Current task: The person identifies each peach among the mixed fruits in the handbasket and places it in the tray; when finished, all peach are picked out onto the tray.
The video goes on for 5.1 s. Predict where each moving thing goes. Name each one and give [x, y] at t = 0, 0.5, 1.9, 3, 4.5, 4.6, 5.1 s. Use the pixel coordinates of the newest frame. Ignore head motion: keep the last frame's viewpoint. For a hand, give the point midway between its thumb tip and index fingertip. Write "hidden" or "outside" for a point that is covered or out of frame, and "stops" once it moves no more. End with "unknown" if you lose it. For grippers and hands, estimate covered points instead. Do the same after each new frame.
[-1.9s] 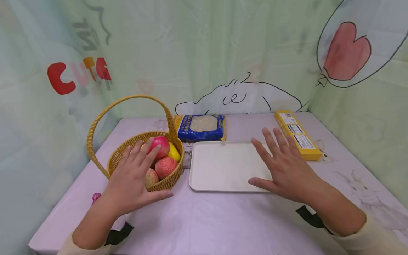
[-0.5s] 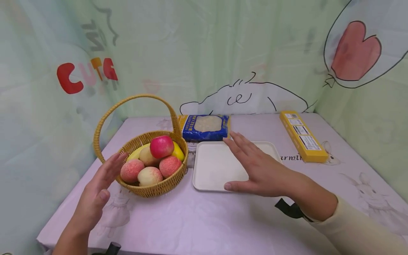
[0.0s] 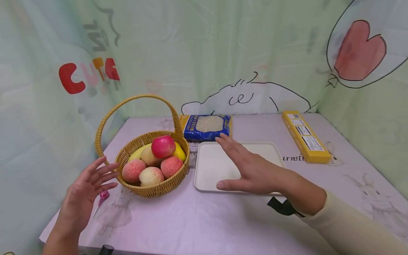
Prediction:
left hand: [106, 166] [93, 170] [110, 155] [113, 155] stops
right hand: [226, 160] [215, 154] [188, 140] [181, 163] [179, 168] [179, 168] [175, 163]

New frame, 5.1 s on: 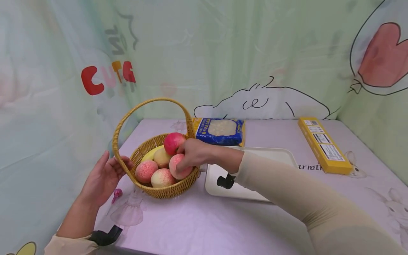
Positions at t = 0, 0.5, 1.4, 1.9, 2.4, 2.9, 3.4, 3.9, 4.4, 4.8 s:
pink and cream peach: [180, 166] [180, 165] [199, 156] [217, 142] [220, 144] [217, 148] stops
right hand: [187, 166] [187, 164] [207, 151] [225, 139] [227, 143] [225, 147] [228, 143] [212, 134] [195, 142] [181, 153]

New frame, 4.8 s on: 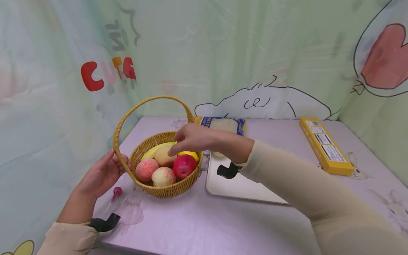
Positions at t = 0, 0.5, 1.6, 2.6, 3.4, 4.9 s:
pale cream peach: [164, 178] [164, 178] [163, 178] [161, 176] [158, 167] [190, 147]
right hand: [183, 153] [175, 163] [168, 177] [170, 177] [168, 164] [202, 143]

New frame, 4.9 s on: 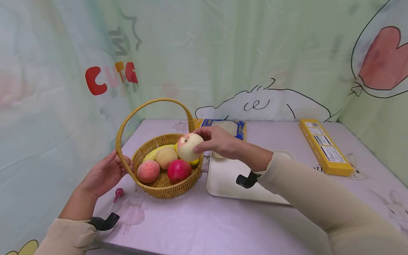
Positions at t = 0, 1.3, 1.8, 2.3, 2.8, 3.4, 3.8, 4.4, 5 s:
pale cream peach: [190, 147] [239, 143] [239, 151] [239, 151] [237, 152] [237, 152] [237, 152] hidden hidden
right hand: [201, 144] [248, 141] [251, 146] [248, 139] [232, 135] [212, 134] [198, 138] [179, 139] [173, 143]

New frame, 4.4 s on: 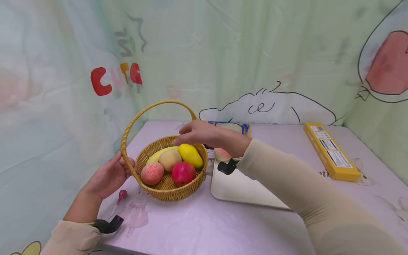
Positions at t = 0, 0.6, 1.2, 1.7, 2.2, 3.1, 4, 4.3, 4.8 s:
yellowish peach: [170, 160] [170, 160] [170, 160] [171, 160] [172, 162] [169, 153] [177, 143] [183, 142] [200, 143]
right hand: [185, 141] [178, 145] [174, 151] [176, 159] [179, 166] [176, 155] [183, 142] [190, 141] [208, 143]

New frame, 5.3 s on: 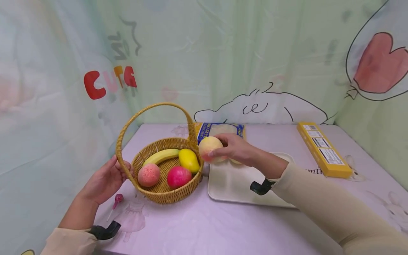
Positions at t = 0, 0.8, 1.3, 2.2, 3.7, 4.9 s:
yellowish peach: [211, 149] [218, 166] [218, 168] [215, 170] stops
right hand: [217, 150] [225, 167] [225, 168] [226, 153] [204, 148] [176, 154]

